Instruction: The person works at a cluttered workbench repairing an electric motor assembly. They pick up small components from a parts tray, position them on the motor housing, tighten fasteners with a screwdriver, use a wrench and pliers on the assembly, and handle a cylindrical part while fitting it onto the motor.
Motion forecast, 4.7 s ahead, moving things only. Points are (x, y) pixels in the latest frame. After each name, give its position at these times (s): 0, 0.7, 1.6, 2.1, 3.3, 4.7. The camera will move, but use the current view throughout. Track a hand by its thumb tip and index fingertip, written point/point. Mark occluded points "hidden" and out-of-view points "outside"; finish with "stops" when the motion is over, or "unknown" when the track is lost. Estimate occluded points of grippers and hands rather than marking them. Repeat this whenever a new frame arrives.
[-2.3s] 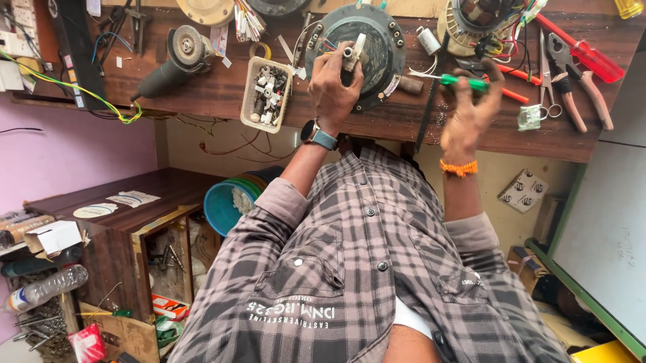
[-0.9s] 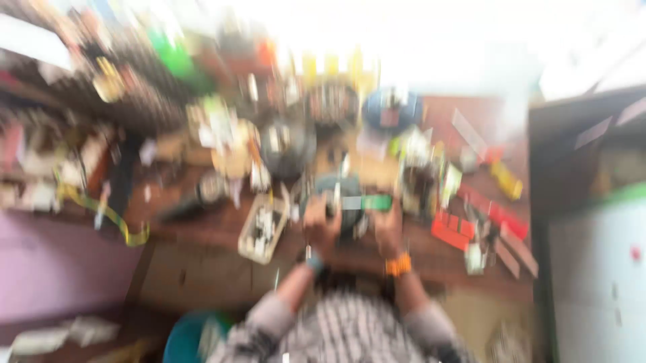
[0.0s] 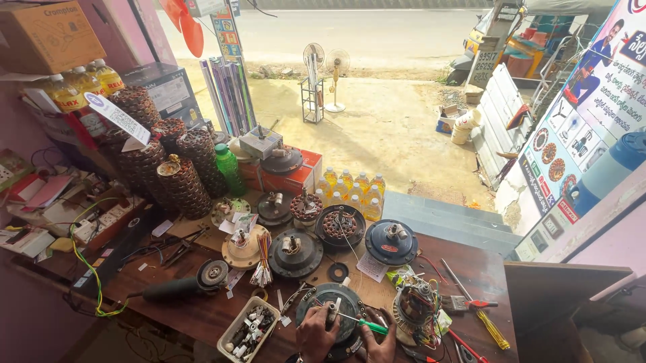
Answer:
green-handled screwdriver: (363, 323) (372, 325) (359, 323) (359, 328) (362, 339) (352, 346)
left hand: (338, 315)/(329, 298) (341, 317)/(333, 300) (337, 315)/(328, 298) (337, 316)/(329, 298) (341, 323)/(336, 302) (338, 332)/(332, 307)
right hand: (364, 321)/(380, 305) (370, 323)/(384, 310) (361, 327)/(377, 310) (364, 330)/(377, 316) (364, 338)/(359, 330) (345, 350)/(348, 337)

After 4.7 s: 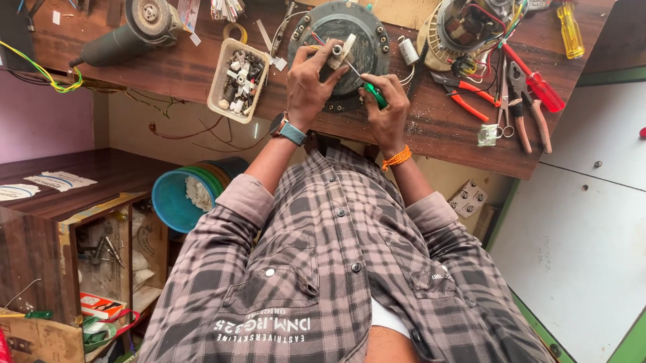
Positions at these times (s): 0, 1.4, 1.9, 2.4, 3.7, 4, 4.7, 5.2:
left hand: (348, 68)/(338, 36) (344, 70)/(342, 39) (345, 67)/(344, 38) (344, 67)/(342, 38) (343, 68)/(344, 39) (342, 67)/(344, 39) (334, 72)/(333, 41) (338, 69)/(335, 42)
right hand: (358, 90)/(361, 75) (365, 82)/(368, 71) (358, 84)/(355, 78) (356, 87)/(363, 70) (360, 80)/(348, 87) (363, 78)/(344, 83) (363, 88)/(365, 71) (357, 85)/(357, 69)

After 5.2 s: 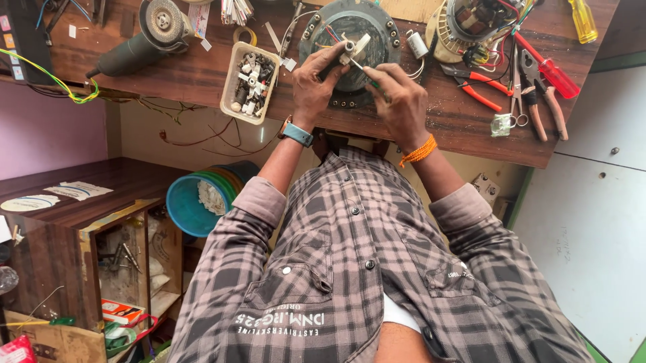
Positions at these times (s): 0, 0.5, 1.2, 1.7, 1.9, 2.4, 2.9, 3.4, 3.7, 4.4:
green-handled screwdriver: (370, 79) (365, 71) (373, 80) (365, 75) (363, 75) (378, 78) (372, 74) (380, 60) (382, 68) (417, 95)
left hand: (348, 66)/(344, 40) (347, 66)/(343, 40) (341, 68)/(334, 50) (341, 66)/(335, 44) (341, 63)/(334, 43) (344, 62)/(336, 44) (352, 64)/(342, 45) (359, 63)/(349, 53) (360, 63)/(350, 54) (359, 68)/(357, 31)
right hand: (368, 81)/(367, 65) (373, 81)/(371, 65) (367, 82)/(369, 70) (359, 84)/(361, 68) (360, 83)/(360, 67) (368, 81)/(372, 66) (369, 79)/(372, 61) (380, 71)/(377, 56) (386, 70)/(385, 60) (423, 84)/(414, 85)

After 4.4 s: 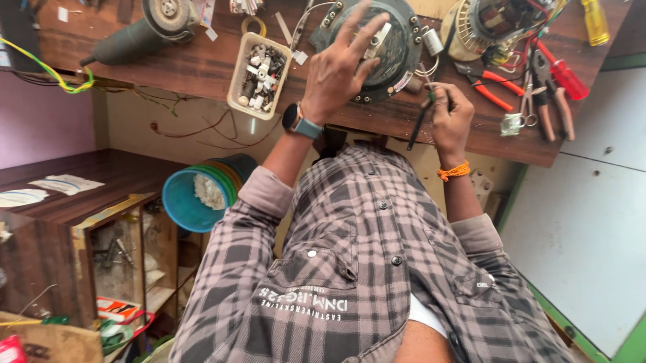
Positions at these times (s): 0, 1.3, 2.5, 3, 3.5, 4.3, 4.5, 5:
green-handled screwdriver: (431, 93) (379, 73) (394, 66) (397, 65) (391, 67) (399, 66) (393, 66) (401, 87)
dark grey ceiling fan motor with white connector on its shaft: (371, 46) (350, 47) (356, 50) (360, 49) (359, 48) (361, 46) (362, 45) (367, 46)
left hand: (374, 64)/(375, 25) (334, 53)/(341, 34) (344, 53)/(350, 38) (351, 54)/(356, 37) (355, 53)/(358, 37) (359, 54)/(362, 36) (358, 53)/(361, 36) (351, 75)/(348, 38)
right hand: (438, 82)/(428, 82) (372, 76)/(375, 65) (389, 67)/(402, 62) (392, 65)/(401, 61) (395, 54)/(394, 67) (392, 62)/(402, 56) (391, 62)/(390, 51) (386, 86)/(386, 77)

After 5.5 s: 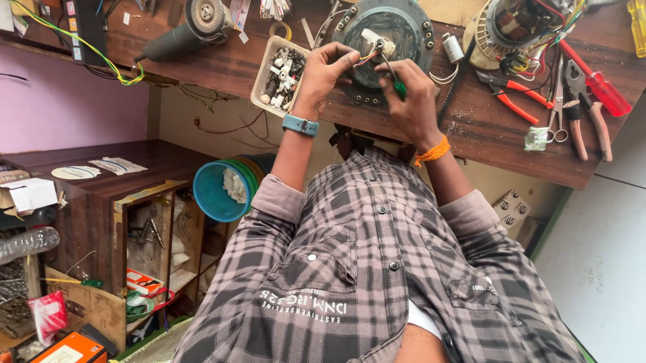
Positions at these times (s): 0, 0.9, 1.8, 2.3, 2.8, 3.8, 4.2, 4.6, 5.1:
green-handled screwdriver: (395, 80) (398, 68) (405, 57) (406, 61) (414, 62) (400, 63) stops
left hand: (359, 52)/(358, 54) (380, 78)/(379, 72) (378, 58)/(377, 47) (304, 30)/(304, 22) (378, 33)/(370, 52) (376, 54)/(372, 59) (372, 62)/(372, 63) (372, 62)/(371, 61) (368, 67)/(369, 63)
right hand: (383, 78)/(382, 69) (380, 63)/(382, 60) (385, 55)/(385, 53) (384, 59)/(384, 58) (388, 53)/(404, 33) (377, 59)/(381, 57) (376, 60)/(381, 57) stops

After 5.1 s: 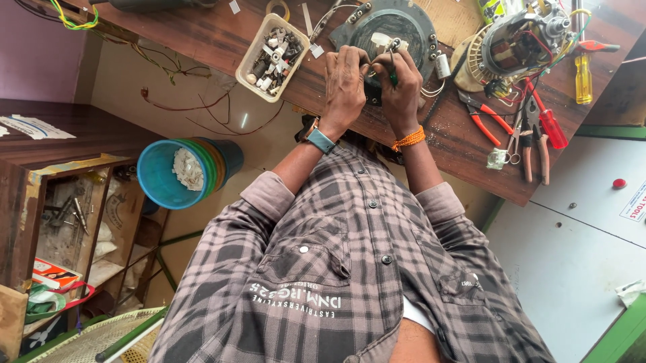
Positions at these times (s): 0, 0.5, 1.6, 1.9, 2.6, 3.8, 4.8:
green-handled screwdriver: (393, 73) (393, 71) (413, 71) (410, 76) (409, 81) (403, 81) (404, 72)
left hand: (363, 67)/(365, 63) (363, 66)/(368, 60) (378, 78)/(391, 52) (378, 73)/(390, 50) (383, 69)/(385, 56) (379, 64)/(383, 59) (364, 57)/(363, 38)
right hand: (372, 64)/(377, 61) (373, 62)/(378, 61) (398, 58)/(396, 56) (396, 60)/(394, 55) (388, 69)/(387, 62) (384, 64)/(392, 59) (388, 49)/(389, 43)

